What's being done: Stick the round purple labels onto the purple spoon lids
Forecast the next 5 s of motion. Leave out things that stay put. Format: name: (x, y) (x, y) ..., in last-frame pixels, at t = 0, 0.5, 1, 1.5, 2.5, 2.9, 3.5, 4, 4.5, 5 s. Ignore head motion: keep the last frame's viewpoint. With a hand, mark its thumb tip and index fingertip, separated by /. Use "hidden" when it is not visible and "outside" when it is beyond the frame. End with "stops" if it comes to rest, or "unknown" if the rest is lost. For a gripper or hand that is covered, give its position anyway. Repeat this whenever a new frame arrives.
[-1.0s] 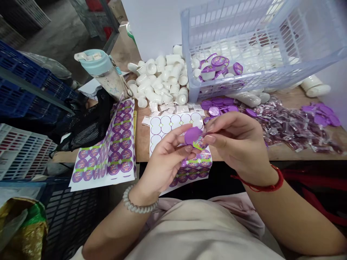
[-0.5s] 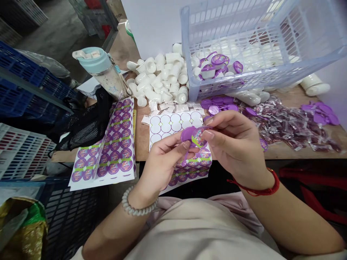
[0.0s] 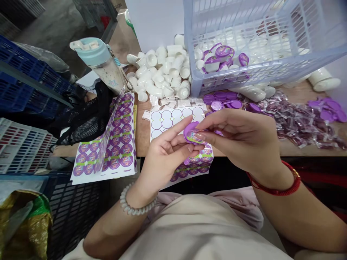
purple spoon lid: (192, 132) (192, 132) (187, 130) (193, 136) (193, 144) (202, 141) hidden hidden hidden hidden
round purple label: (195, 136) (194, 136) (189, 133) (193, 136) (193, 144) (202, 141) hidden hidden hidden hidden
purple spoon lid: hidden hidden hidden hidden hidden hidden hidden (237, 112) (203, 145) (161, 126)
left hand: (200, 147)/(193, 117) (200, 146)/(193, 118) (195, 136)/(190, 121) (201, 137)/(183, 133) (179, 124)/(195, 135) (201, 149)/(201, 134) (181, 146)/(182, 133) (180, 146)/(182, 134) (204, 149)/(206, 140) (161, 134)/(165, 126)
right hand: (200, 132)/(198, 134) (197, 132)/(195, 136) (195, 146)/(180, 133) (191, 157)/(206, 111) (193, 151)/(197, 131) (210, 139)/(204, 137) (230, 115)/(232, 113) (236, 108)/(242, 110) (205, 137)/(204, 140) (180, 144)/(175, 136)

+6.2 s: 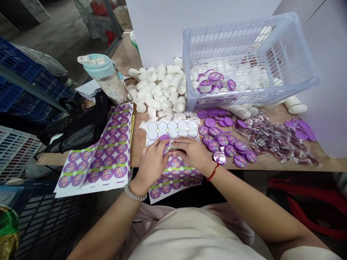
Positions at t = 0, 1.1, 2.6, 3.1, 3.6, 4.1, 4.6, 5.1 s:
purple spoon lid: (164, 139) (165, 143) (164, 143) (164, 142) (163, 140) (172, 138) (177, 140) (190, 149)
round purple label: hidden hidden hidden (173, 150) (188, 149) (184, 148) (212, 135) (201, 110)
left hand: (168, 151)/(170, 141) (169, 152)/(170, 147) (169, 153)/(170, 147) (170, 154)/(170, 146) (171, 150)/(171, 143) (183, 149)/(177, 141) (179, 149)/(183, 142) (192, 157)/(185, 143)
right hand: (174, 150)/(169, 145) (174, 149)/(172, 148) (174, 149)/(172, 151) (174, 150)/(173, 152) (190, 148)/(192, 141) (188, 156)/(192, 153) (214, 139)/(220, 133) (191, 147)/(203, 113)

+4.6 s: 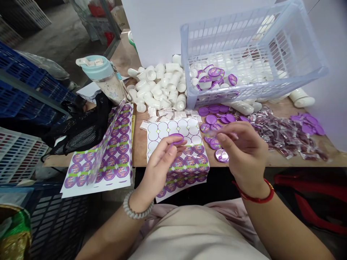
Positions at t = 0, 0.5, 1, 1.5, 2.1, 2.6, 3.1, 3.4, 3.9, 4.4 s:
purple spoon lid: (176, 139) (190, 148) (186, 144) (187, 144) (185, 146) (187, 148) (187, 149) (189, 150) (186, 153) (195, 157)
round purple label: (213, 133) (200, 107) (189, 147) (188, 147) (185, 150) (188, 151) (188, 152) (189, 152) (186, 154) (195, 157)
left hand: (178, 148)/(183, 141) (192, 156)/(185, 141) (191, 155)/(185, 141) (194, 156)/(187, 143) (192, 156)/(184, 145) (197, 160)/(184, 147) (196, 160)/(184, 147) (197, 161)/(184, 148) (193, 154)/(187, 140) (195, 155)/(193, 154)
right hand: (214, 136)/(220, 130) (191, 146)/(202, 111) (192, 144)/(194, 145) (192, 145)/(194, 146) (190, 148)/(190, 149) (192, 149)/(193, 150) (191, 149)/(192, 149) (200, 144)/(191, 148) (199, 156)/(201, 133) (189, 166)/(191, 141)

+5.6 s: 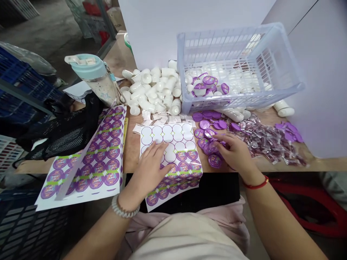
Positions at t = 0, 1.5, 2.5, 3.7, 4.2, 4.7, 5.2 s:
purple spoon lid: hidden (210, 143) (170, 146) (169, 150) (168, 150) (168, 149) (173, 152)
round purple label: hidden hidden hidden hidden (177, 156) (188, 162) (185, 164)
left hand: (171, 164)/(169, 144) (185, 160)/(179, 142) (176, 161)/(176, 150) (172, 157)/(175, 155) (170, 158)/(176, 156) (172, 161)/(175, 152) (180, 161)/(181, 162)
right hand: (216, 142)/(212, 137) (211, 140)/(214, 143) (181, 161)/(174, 153) (179, 154)/(176, 158) (180, 157)/(179, 160) (192, 161)/(191, 154) (187, 166)/(190, 157)

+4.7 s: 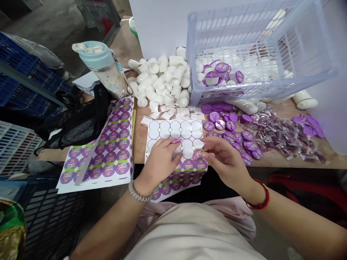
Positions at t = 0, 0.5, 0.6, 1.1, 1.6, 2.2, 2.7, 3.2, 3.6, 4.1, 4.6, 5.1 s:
purple spoon lid: (176, 141) (182, 144) (184, 145) (194, 153) (196, 157) (196, 156) (194, 153) (196, 157) (202, 160) (192, 156) (192, 157) (218, 142)
round purple label: (198, 155) (195, 156) (199, 154) (201, 156) (198, 161) (196, 161) (194, 153) (196, 157) (202, 160) (192, 156) (192, 157) (218, 142)
left hand: (180, 153)/(184, 144) (190, 152)/(191, 154) (191, 155)/(194, 155) (205, 165)/(201, 142) (208, 173)/(203, 143) (209, 170)/(204, 142) (202, 158)/(199, 140) (200, 154)/(194, 140) (204, 158)/(200, 151) (198, 150)/(194, 151) (200, 158)/(200, 155) (196, 154)/(192, 135)
right hand: (202, 153)/(202, 146) (198, 158)/(201, 149) (201, 154)/(204, 148) (203, 151)/(207, 152) (198, 158)/(202, 158) (203, 154)/(201, 159) (210, 158)/(195, 144) (196, 169)/(207, 131) (202, 168)/(209, 141) (193, 167)/(201, 150) (193, 165)/(204, 158) (221, 140)/(219, 140)

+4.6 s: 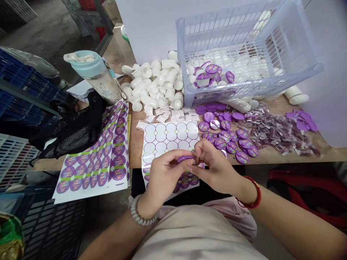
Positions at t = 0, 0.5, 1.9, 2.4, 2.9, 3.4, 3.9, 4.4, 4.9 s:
purple spoon lid: (186, 159) (212, 142) hidden hidden hidden hidden hidden hidden hidden
round purple label: (186, 159) (212, 142) hidden hidden hidden hidden hidden hidden hidden
purple spoon lid: hidden hidden (187, 141) (187, 145) (188, 144) (187, 143) (183, 134) (188, 142) (188, 148)
round purple label: hidden hidden hidden hidden hidden (192, 150) (200, 158) (195, 149) (209, 148)
left hand: (194, 160)/(194, 156) (191, 156)/(187, 137) (193, 155)/(193, 143) (189, 153)/(192, 148) (189, 153)/(194, 149) (187, 153)/(194, 147) (184, 149)/(188, 135) (193, 149)/(195, 148) (186, 149)/(191, 137)
right hand: (188, 166)/(198, 159) (215, 140)/(214, 140) (198, 153)/(196, 146) (195, 151)/(194, 154) (196, 151)/(195, 157) (198, 150)/(194, 154) (205, 156)/(200, 157) (201, 152)/(202, 152) (216, 144)/(215, 147)

